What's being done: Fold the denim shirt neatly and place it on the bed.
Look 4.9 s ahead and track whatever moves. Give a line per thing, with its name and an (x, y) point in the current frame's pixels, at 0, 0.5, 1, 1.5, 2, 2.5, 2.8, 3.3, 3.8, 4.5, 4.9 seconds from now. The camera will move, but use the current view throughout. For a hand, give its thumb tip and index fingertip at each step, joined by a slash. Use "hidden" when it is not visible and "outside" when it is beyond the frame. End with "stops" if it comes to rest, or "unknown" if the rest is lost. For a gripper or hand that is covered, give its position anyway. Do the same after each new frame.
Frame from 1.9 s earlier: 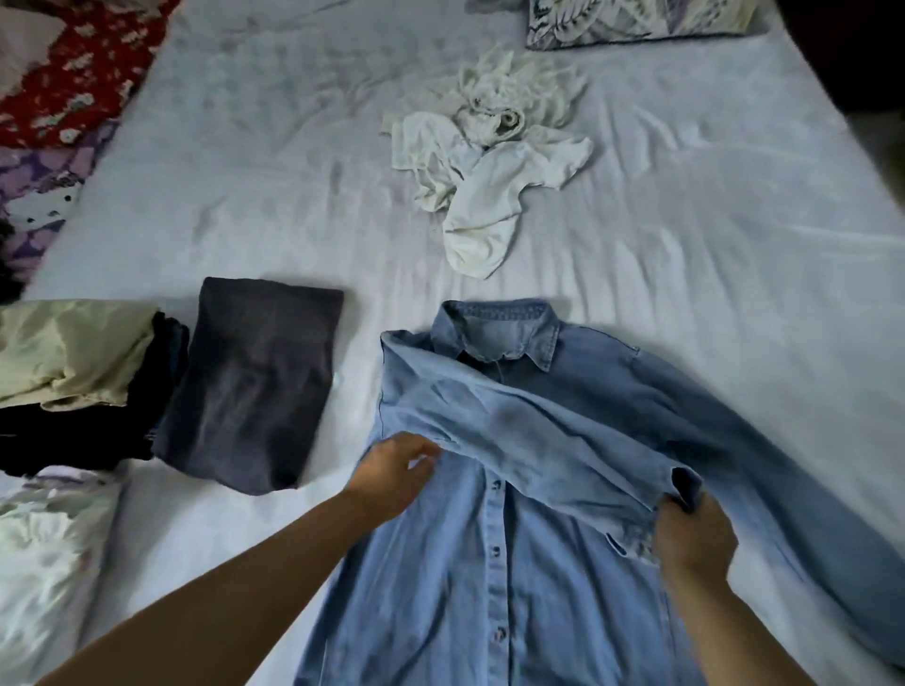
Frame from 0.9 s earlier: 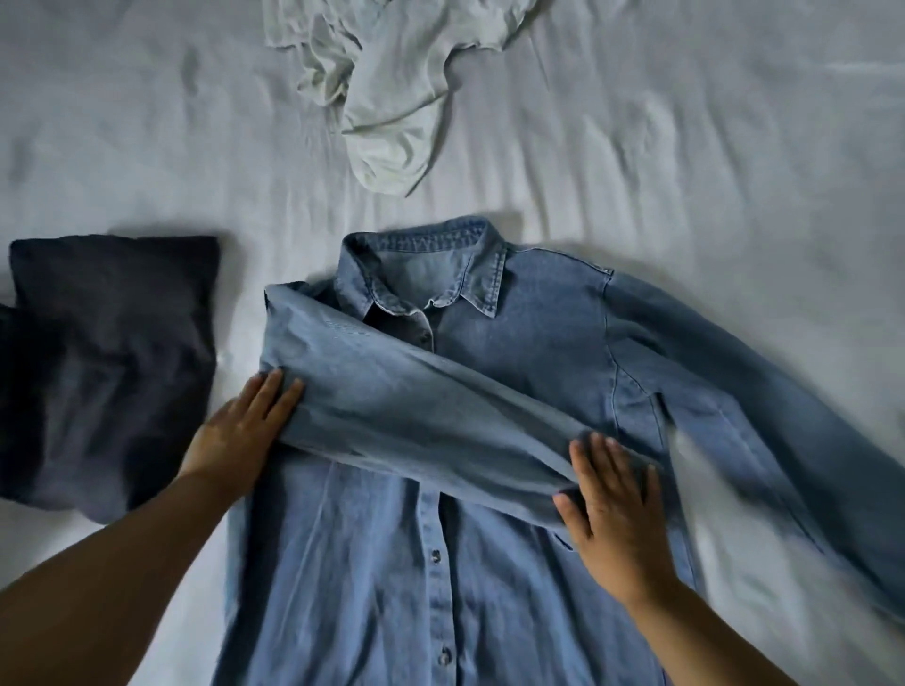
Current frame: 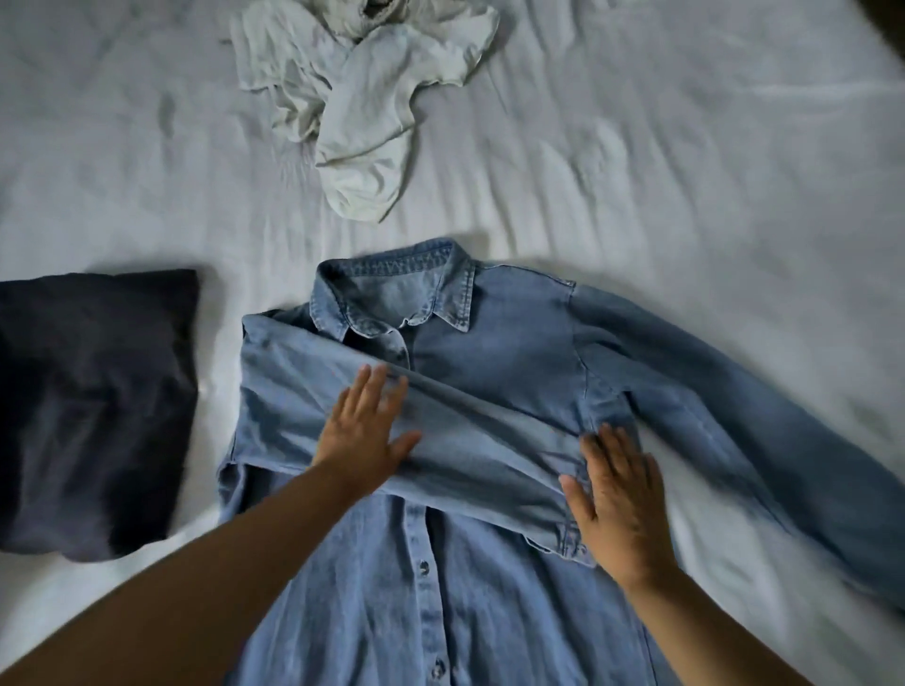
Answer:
blue denim shirt: (420, 521) (450, 527) (463, 536) (599, 628) (426, 615) (414, 527) (418, 508) (422, 510) (417, 499) (419, 489) (410, 475)
left hand: (421, 423)/(398, 362) (681, 490)/(684, 434) (697, 526)/(683, 474) (627, 468)/(628, 447) (367, 604)/(378, 624) (258, 588)/(273, 587) (270, 555)/(285, 535) (299, 533)/(285, 513) (318, 498)/(300, 491) (323, 504)/(290, 500) (361, 415)/(324, 368)
right hand: (569, 458)/(586, 445) (849, 563)/(872, 559) outside (882, 392)/outside outside/(362, 654) (551, 522)/(550, 518) (553, 439)/(550, 385) (583, 455)/(587, 400) (508, 383)/(472, 325) (490, 337)/(507, 296) (456, 352)/(478, 297)

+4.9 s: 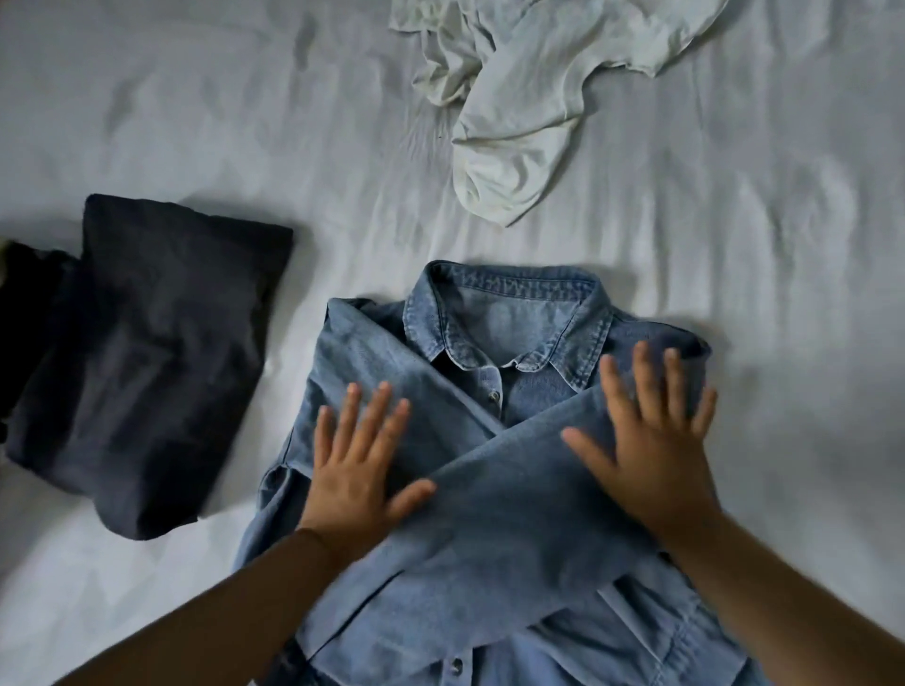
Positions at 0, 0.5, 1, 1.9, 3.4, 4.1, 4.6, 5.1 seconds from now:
blue denim shirt: (474, 566) (486, 552) (481, 567) outside outside outside outside outside
left hand: (434, 470)/(405, 394) (450, 437)/(429, 364) (432, 345)/(414, 297) outside outside/(517, 599) outside outside outside
right hand: (566, 424)/(608, 360) (569, 416)/(595, 363) (611, 356)/(629, 320) outside outside outside outside outside

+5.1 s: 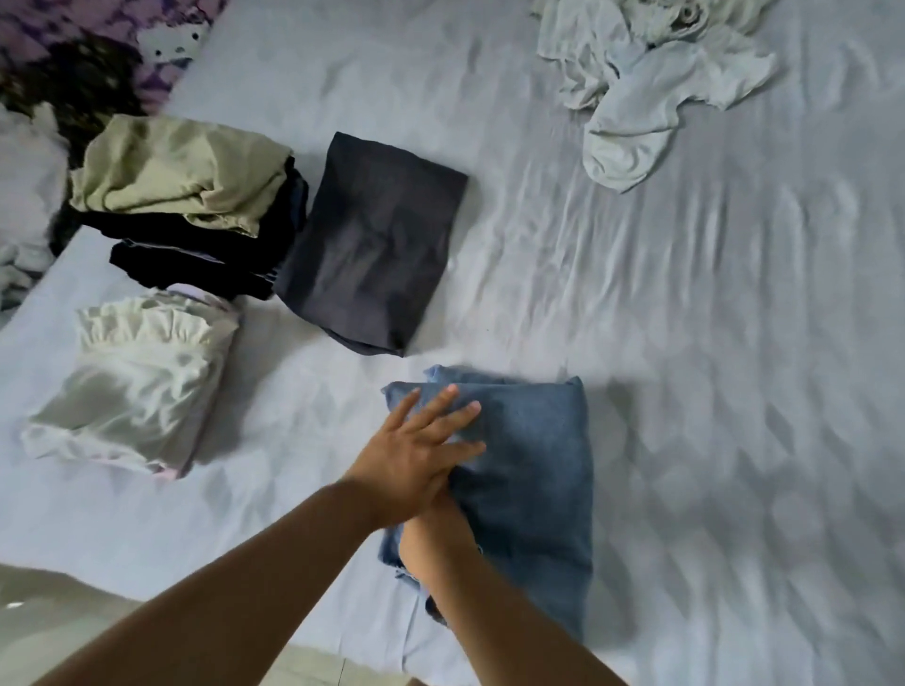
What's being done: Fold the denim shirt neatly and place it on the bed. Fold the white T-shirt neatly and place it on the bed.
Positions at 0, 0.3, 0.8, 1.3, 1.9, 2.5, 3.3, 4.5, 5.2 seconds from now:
blue denim shirt: (502, 495) (495, 497) (491, 496) (491, 497) (493, 508) (517, 354) (363, 234) (353, 243) (353, 243)
white printed T-shirt: (639, 85) (639, 85) (639, 85) (639, 85) (639, 85) (639, 85) (639, 85) (639, 85) (644, 155)
left hand: (453, 457)/(487, 432) (456, 432)/(477, 396) (498, 436)/(467, 386) (491, 464)/(467, 385) (455, 522)/(430, 450) (479, 354)/(479, 282) (393, 246)/(373, 196) (538, 292)/(509, 219) (535, 291)/(511, 218)
right hand: (406, 500)/(415, 458) (430, 546)/(427, 521) (502, 461)/(519, 424) (496, 466)/(517, 425) (512, 559)/(560, 467) (564, 368)/(591, 289) (386, 262)/(394, 199) (606, 190)/(618, 150) (606, 288)/(596, 267)

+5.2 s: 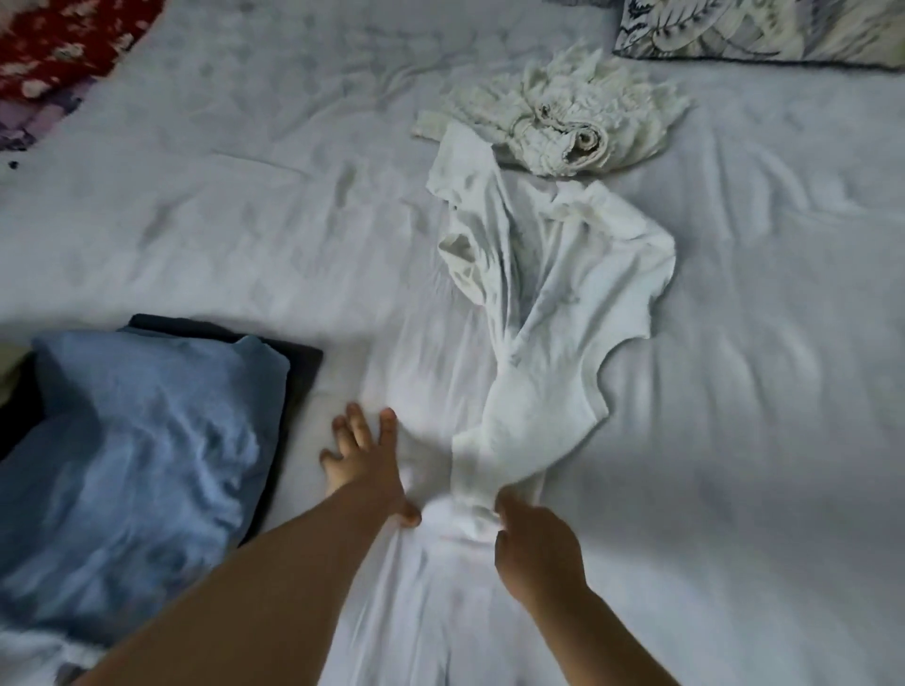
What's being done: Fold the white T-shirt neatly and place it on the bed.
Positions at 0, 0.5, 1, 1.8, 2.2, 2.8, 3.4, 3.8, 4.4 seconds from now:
white printed T-shirt: (544, 318) (531, 506) outside outside hidden outside outside (731, 658) (810, 257)
left hand: (414, 513)/(379, 405) outside unknown
right hand: (506, 521)/(494, 478) outside unknown

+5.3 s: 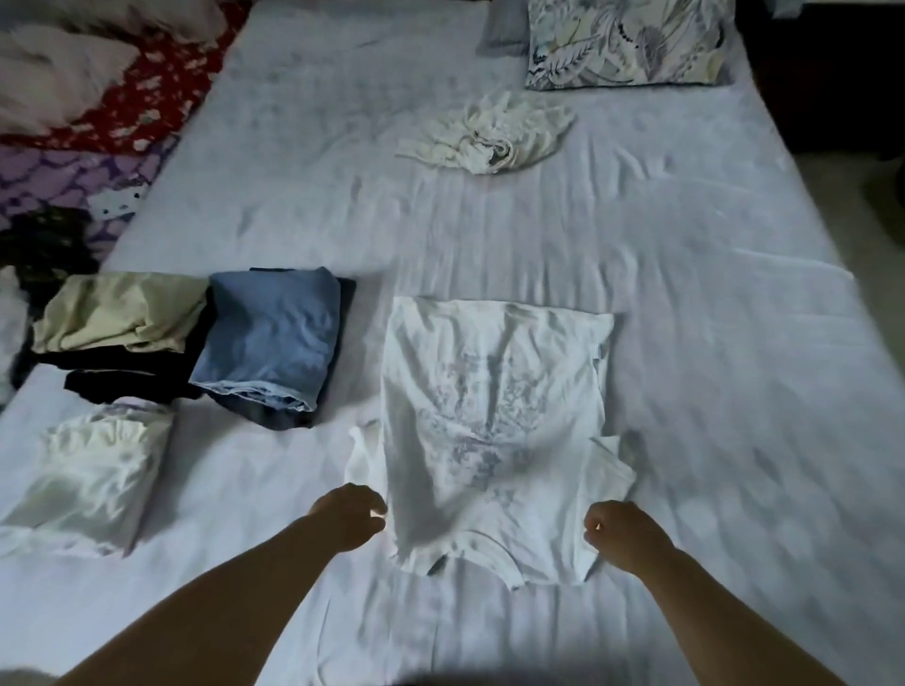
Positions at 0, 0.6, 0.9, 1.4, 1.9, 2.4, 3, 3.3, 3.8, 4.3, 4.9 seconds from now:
white printed T-shirt: (492, 431) (494, 429) (495, 420) (479, 415) (492, 427) (495, 427) (498, 431) (494, 429) (488, 423) (484, 431) (493, 378)
left hand: (386, 514)/(389, 501) (359, 475)/(348, 479) (370, 465)/(361, 471) (335, 428)/(324, 426) (432, 477)/(425, 419) (491, 477)/(478, 422) (486, 442)/(487, 410) (492, 449)/(491, 415) (418, 471)/(419, 432) (388, 575)/(403, 513) (418, 374)/(417, 376)
right hand: (588, 524)/(588, 531) (462, 495)/(460, 489) (426, 480)/(425, 467) (409, 474)/(409, 450) (520, 482)/(528, 463) (608, 478)/(613, 450) (653, 493)/(665, 492) (626, 498)/(630, 498) (530, 474)/(526, 462) (561, 613)/(534, 545) (571, 403)/(571, 411)

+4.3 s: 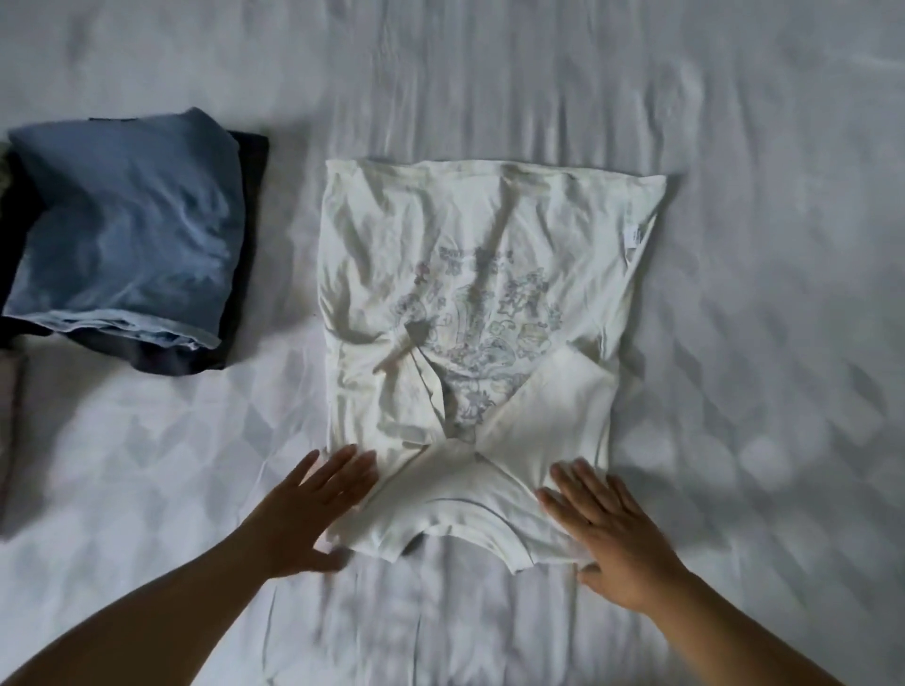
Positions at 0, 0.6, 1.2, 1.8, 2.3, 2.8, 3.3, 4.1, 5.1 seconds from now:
white printed T-shirt: (474, 361) (487, 288) (486, 263) (487, 275) (452, 259) (395, 232) (405, 255) (217, 298) outside
left hand: (348, 567)/(367, 477) (365, 286)/(364, 291) (472, 256)/(461, 224) (515, 256)/(501, 173) (451, 358)/(457, 314) (303, 248)/(292, 237) (354, 256)/(340, 197) (56, 275)/(72, 283) outside
right hand: (583, 601)/(545, 509) (609, 321)/(607, 332) (528, 260)/(536, 229) (587, 284)/(613, 242) (513, 256)/(525, 185) (365, 249)/(362, 223) (456, 275)/(459, 217) (345, 240)/(316, 226) outside

